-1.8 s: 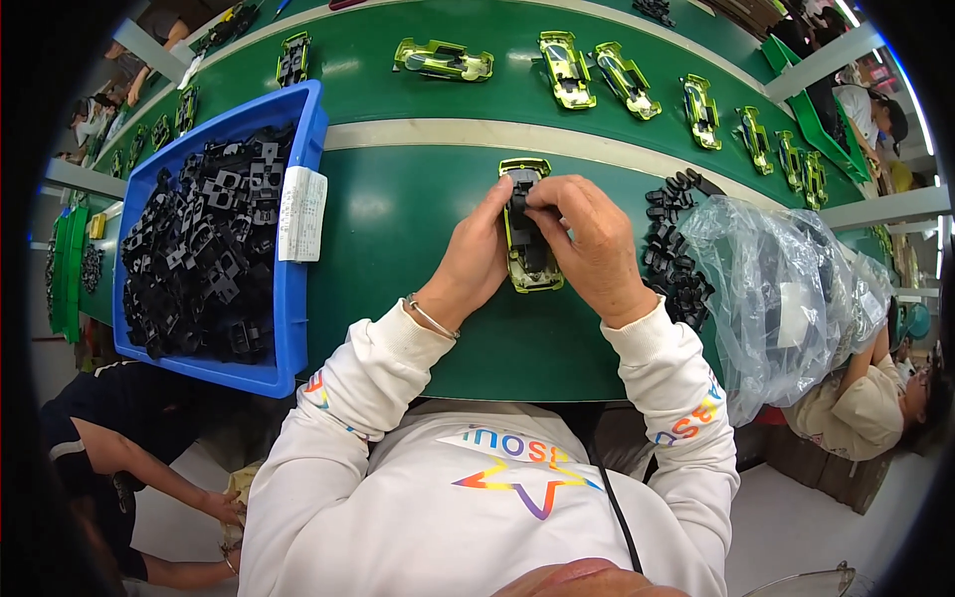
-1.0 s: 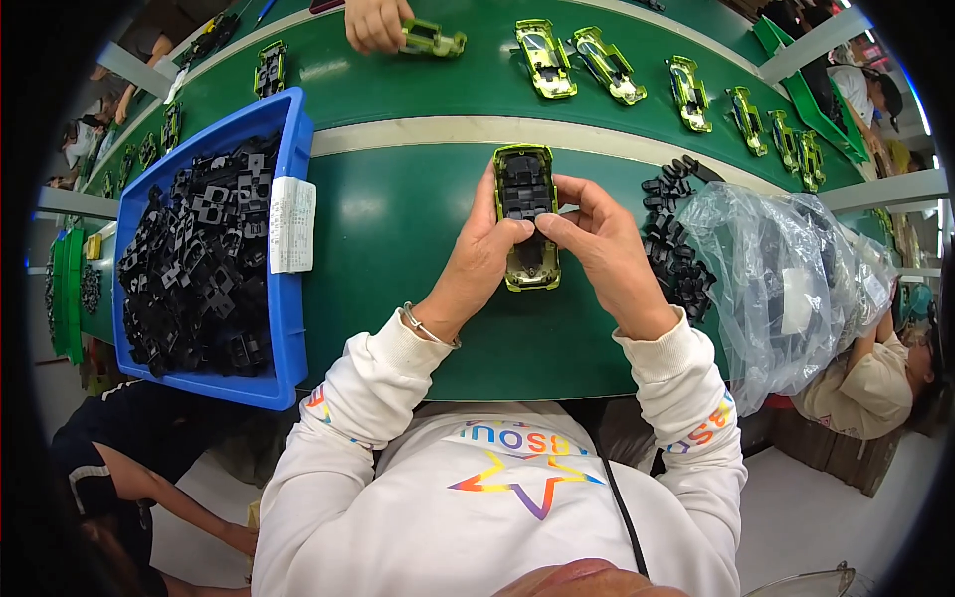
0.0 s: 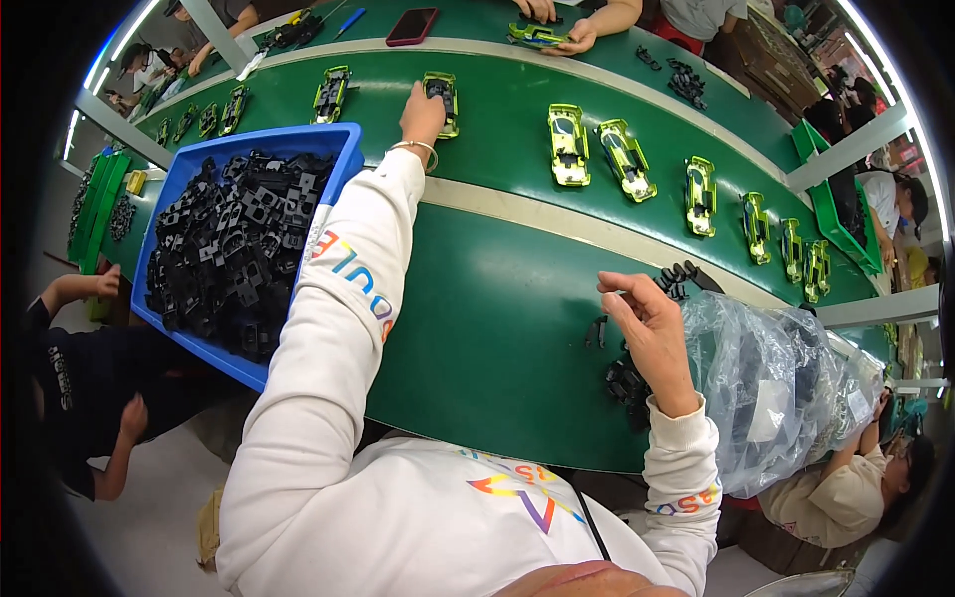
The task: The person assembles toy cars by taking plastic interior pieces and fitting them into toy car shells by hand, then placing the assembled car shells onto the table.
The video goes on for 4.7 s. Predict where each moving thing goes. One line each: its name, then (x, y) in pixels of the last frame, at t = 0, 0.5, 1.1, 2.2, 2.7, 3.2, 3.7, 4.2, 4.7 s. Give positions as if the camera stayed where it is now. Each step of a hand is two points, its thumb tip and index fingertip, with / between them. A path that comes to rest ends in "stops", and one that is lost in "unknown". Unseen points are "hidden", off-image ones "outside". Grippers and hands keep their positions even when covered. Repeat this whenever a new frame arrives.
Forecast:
lime green toy car shell: (440, 104) (366, 117) stops
lime green toy car shell: (567, 143) (555, 143) (428, 218) (420, 252) (421, 252) (430, 257) (426, 258) (438, 255) (434, 257)
black plastic car interior: hidden hidden hidden (558, 293) (550, 273) (456, 250) (457, 242) stops
left hand: (438, 96)/(414, 80) (560, 136)/(545, 134) (491, 218)/(492, 197) (435, 230)/(430, 206) (439, 231)/(438, 207) (427, 225)/(456, 210) (433, 230)/(460, 209) stops
right hand: (607, 299)/(602, 280) (606, 320)/(598, 308) (304, 225)/(300, 197) (595, 303)/(568, 270) (571, 287)/(572, 264) (476, 277)/(481, 246) (469, 289)/(473, 240) stops

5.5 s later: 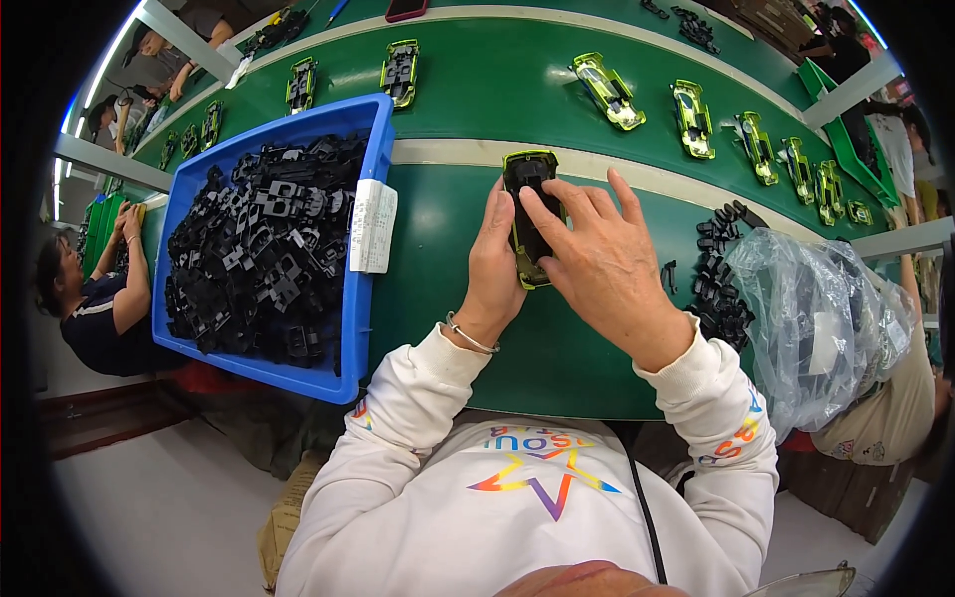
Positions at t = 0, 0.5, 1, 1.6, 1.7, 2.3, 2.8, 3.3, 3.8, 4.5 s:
lime green toy car shell: (533, 218) (535, 224) (524, 217) (531, 222) (531, 221) (525, 220) (556, 240) (540, 221) (534, 225) (548, 226)
black plastic car interior: (531, 204) (534, 211) (523, 207) (530, 208) (529, 208) (523, 207) (556, 230) (540, 211) (534, 215) (545, 216)
small black plastic seat piece: hidden hidden hidden hidden hidden hidden hidden hidden (695, 237) (555, 217)
left hand: (500, 193)/(528, 169) (500, 194)/(534, 179) (485, 191)/(527, 182) (496, 190)/(529, 172) (496, 190)/(529, 172) (497, 191)/(527, 177) (543, 221)/(542, 185) (538, 198)/(545, 181) (535, 205)/(538, 188) (525, 197)/(545, 182)
right hand: (556, 253)/(534, 190) (559, 269)/(540, 207) (540, 257)/(529, 205) (550, 244)/(545, 226) (550, 243)/(546, 227) (554, 241)/(547, 236) (548, 184)/(541, 183) (663, 168)/(663, 154) (692, 248)/(690, 228) (582, 226)/(568, 210)

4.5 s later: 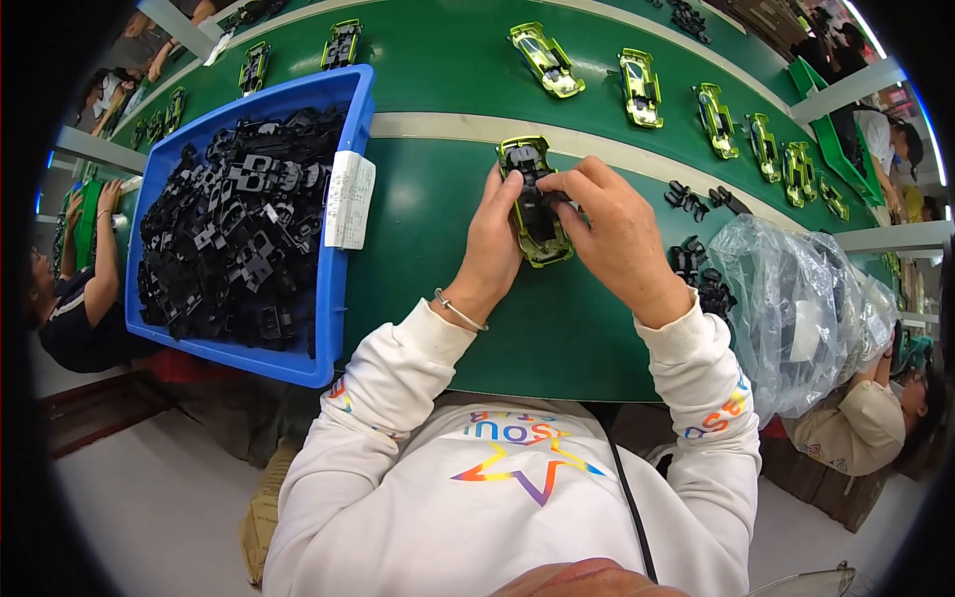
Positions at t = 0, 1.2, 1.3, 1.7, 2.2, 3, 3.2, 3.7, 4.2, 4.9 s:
lime green toy car shell: (534, 201) (530, 195) (537, 194) (539, 197) (523, 187) (398, 45) (377, 47) stops
lime green toy car shell: (546, 60) (546, 60) (546, 60) (546, 60) (546, 60) (546, 60) (546, 60) (536, 136) (532, 151) (526, 173)
black plastic car interior: (531, 191) (527, 182) (534, 181) (538, 184) (521, 174) (398, 41) (377, 43) stops
black plastic car interior: hidden hidden hidden hidden hidden hidden hidden hidden (289, 194) (534, 137)
small black plastic seat piece: (543, 191) (525, 177) (534, 178) (539, 189) (519, 176) (398, 42) (377, 45) stops
left hand: (511, 171)/(531, 157) (523, 184)/(531, 150) (523, 187)/(535, 149) (529, 202)/(522, 149) (519, 192)/(506, 143) (499, 174)/(475, 144) (506, 172)/(486, 141) (451, 141)/(481, 129) (510, 176)/(520, 148) (464, 146)/(510, 142)
right hand: (569, 202)/(556, 185) (555, 195)/(548, 176) (554, 198)/(550, 178) (560, 191)/(565, 158) (536, 181)/(531, 158) (434, 43)/(442, 23) (490, 44)/(500, 0) (490, 160)/(481, 101) (265, 179)/(252, 137) (549, 144)/(550, 112)

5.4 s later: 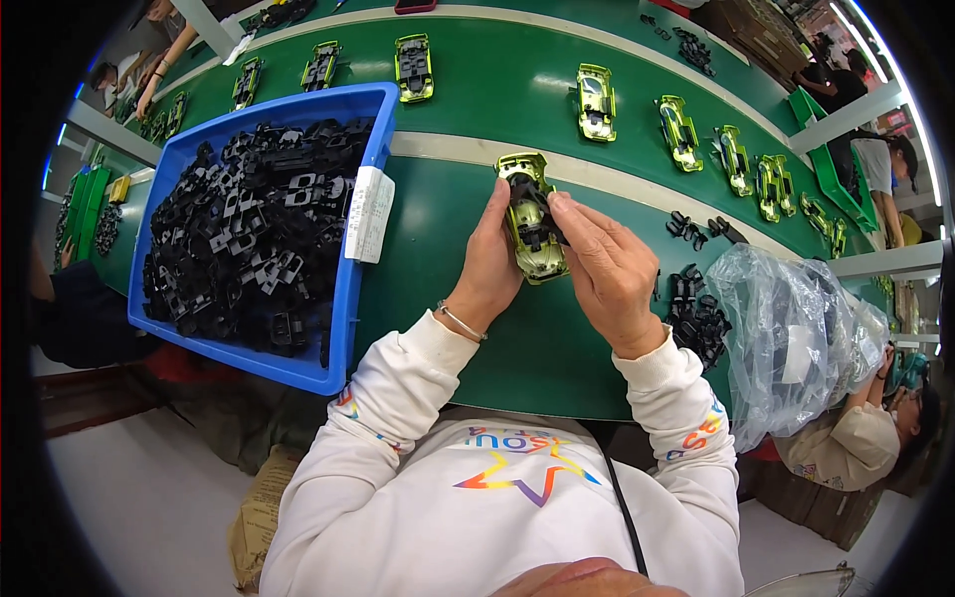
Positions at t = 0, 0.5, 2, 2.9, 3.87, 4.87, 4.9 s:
lime green toy car shell: (531, 216) (519, 213) (527, 226) (557, 245) (533, 220) (548, 220) (548, 220)
black plastic car interior: (533, 209) (519, 194) (533, 204) (562, 235) (540, 213) (550, 210) (550, 210)
small black plastic seat piece: hidden (629, 244) (629, 244) hidden (620, 249) (558, 204) (558, 206)
left hand: (495, 183)/(538, 180) (483, 179)/(536, 178) (486, 193)/(539, 195) (557, 228)/(572, 213) (529, 193)/(548, 184) (540, 208)/(558, 189) (541, 209)/(559, 189)
right hand: (573, 237)/(557, 206) (553, 250)/(529, 213) (558, 264)/(537, 220) (548, 189)/(544, 198) (634, 264)/(634, 248) (574, 223)/(576, 187) (574, 224)/(577, 186)

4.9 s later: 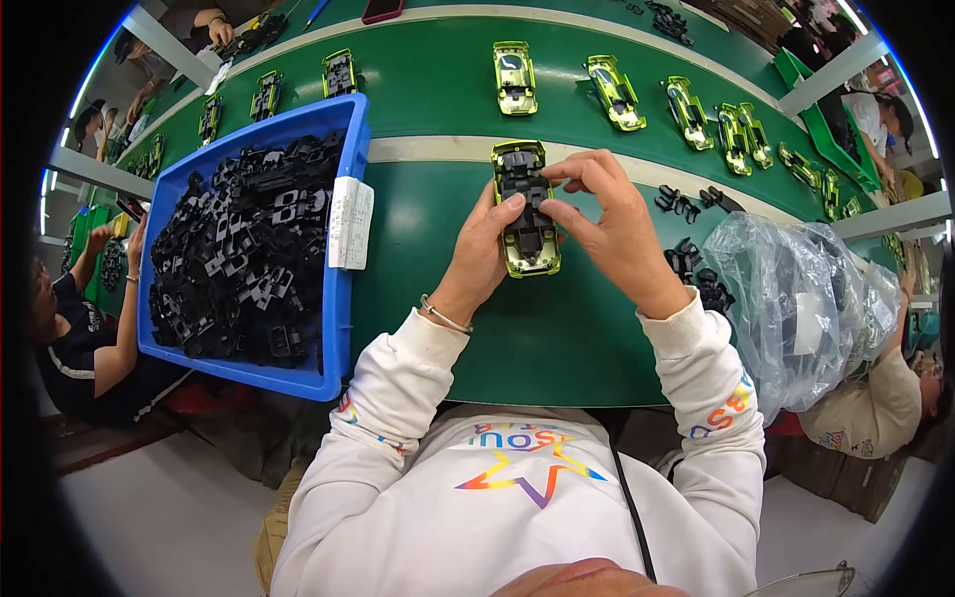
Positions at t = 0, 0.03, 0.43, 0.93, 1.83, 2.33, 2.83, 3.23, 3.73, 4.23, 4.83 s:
lime green toy car shell: (525, 209) (525, 209) (532, 217) (490, 194) (359, 76) stops
lime green toy car shell: (515, 78) (515, 78) (515, 78) (515, 78) (515, 78) (438, 198) (485, 162) (456, 205) (478, 196) (465, 193) (474, 193)
black plastic car interior: (524, 199) (524, 199) (531, 205) (487, 182) (359, 72) stops
black plastic car interior: hidden hidden hidden hidden hidden hidden (271, 227) (463, 154) (503, 196) (482, 186) (486, 186)
small black plastic seat piece: (530, 191) (530, 193) (532, 203) (494, 182) (369, 74) stops
left hand: (516, 198)/(535, 177) (516, 198)/(535, 177) (532, 216)/(540, 181) (498, 202)/(501, 163) (472, 187)/(469, 166) (439, 165)/(470, 147) (500, 175)/(530, 161) (444, 168)/(479, 148) (444, 174)/(488, 153) (439, 179)/(481, 154) (447, 181)/(490, 158)
right hand: (550, 208)/(548, 172) (551, 210)/(550, 171) (545, 210)/(542, 173) (513, 186)/(506, 166) (453, 71)/(474, 23) (481, 197)/(458, 134) (293, 234)/(280, 199) (501, 159)/(494, 137) (530, 230)/(532, 181) (494, 213)/(508, 172) (500, 225)/(510, 184)

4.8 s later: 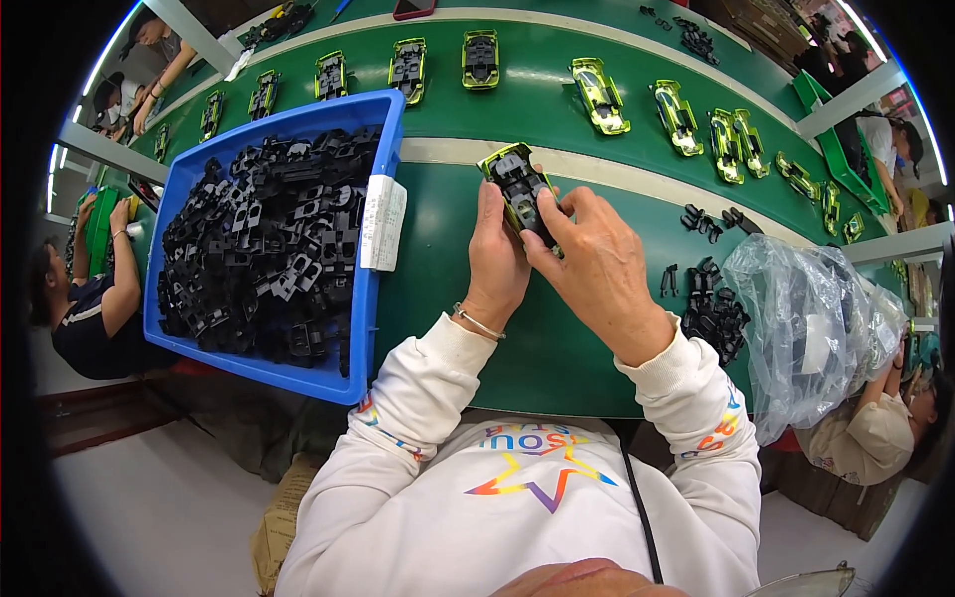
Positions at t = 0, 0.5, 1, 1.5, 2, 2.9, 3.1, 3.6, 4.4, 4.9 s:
lime green toy car shell: (522, 204) (526, 206) (529, 210) (548, 223) (544, 219) (546, 205) (541, 204) (543, 213) (548, 218) (554, 220)
black plastic car interior: (524, 196) (528, 198) (528, 201) (544, 211) (555, 211) (544, 196) (537, 195) (543, 202) (548, 208) (556, 213)
small black plastic seat piece: hidden hidden hidden hidden (695, 221) (558, 205) (547, 200) (543, 201) (550, 207) (559, 212)
left hand: (482, 187)/(525, 167) (491, 187)/(524, 167) (520, 195)/(531, 170) (539, 208)/(545, 179) (561, 205)/(564, 178) (542, 204)/(535, 155) (554, 214)/(523, 153) (539, 220)/(532, 168) (540, 226)/(544, 169) (548, 228)/(555, 180)
right hand: (535, 236)/(548, 196) (539, 229)/(550, 194) (541, 235)/(552, 201) (566, 197)/(576, 167) (684, 201)/(684, 185) (578, 199)/(572, 196) (563, 193)/(563, 192) (558, 203)/(558, 188) (574, 223)/(574, 195) (592, 237)/(590, 221)

